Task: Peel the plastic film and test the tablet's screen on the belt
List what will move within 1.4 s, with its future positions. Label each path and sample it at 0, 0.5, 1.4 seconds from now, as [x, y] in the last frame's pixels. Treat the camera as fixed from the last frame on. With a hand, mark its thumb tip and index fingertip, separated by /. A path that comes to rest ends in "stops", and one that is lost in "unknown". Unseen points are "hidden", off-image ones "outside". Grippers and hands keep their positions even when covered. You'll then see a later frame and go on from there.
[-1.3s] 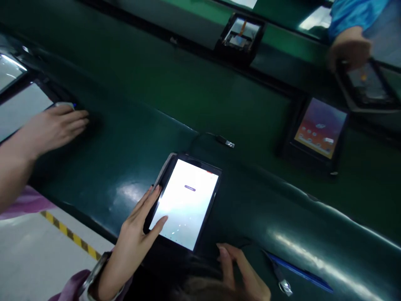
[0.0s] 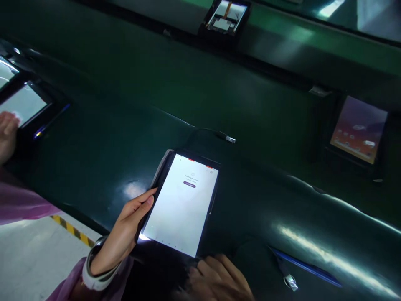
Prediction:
black tablet: [180, 207] [180, 201] [180, 195]
clear plastic film: [180, 207] [185, 203] [212, 142]
right hand: [194, 286]/[183, 273] [202, 222]/[200, 222] [240, 115]/[245, 115]

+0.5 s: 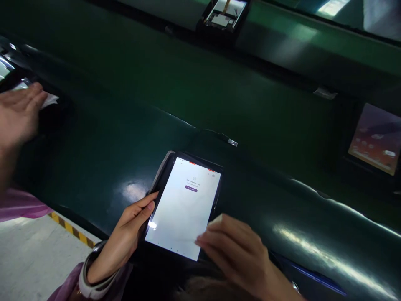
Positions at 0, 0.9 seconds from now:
black tablet: [183, 209] [182, 201]
clear plastic film: [187, 209] [214, 145]
right hand: [205, 229]/[202, 230] [245, 117]/[250, 117]

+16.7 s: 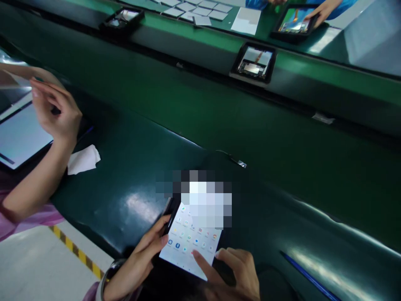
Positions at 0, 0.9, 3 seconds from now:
right hand: [210, 281]/[198, 254] [211, 259]/[196, 233] [217, 262]/[200, 239]

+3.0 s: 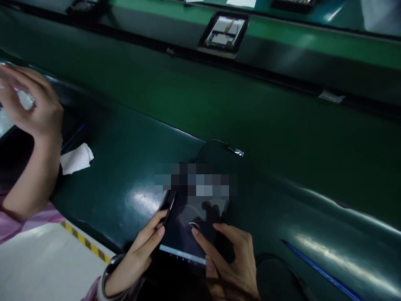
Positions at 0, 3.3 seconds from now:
right hand: [214, 254]/[195, 233] [198, 256]/[239, 211]

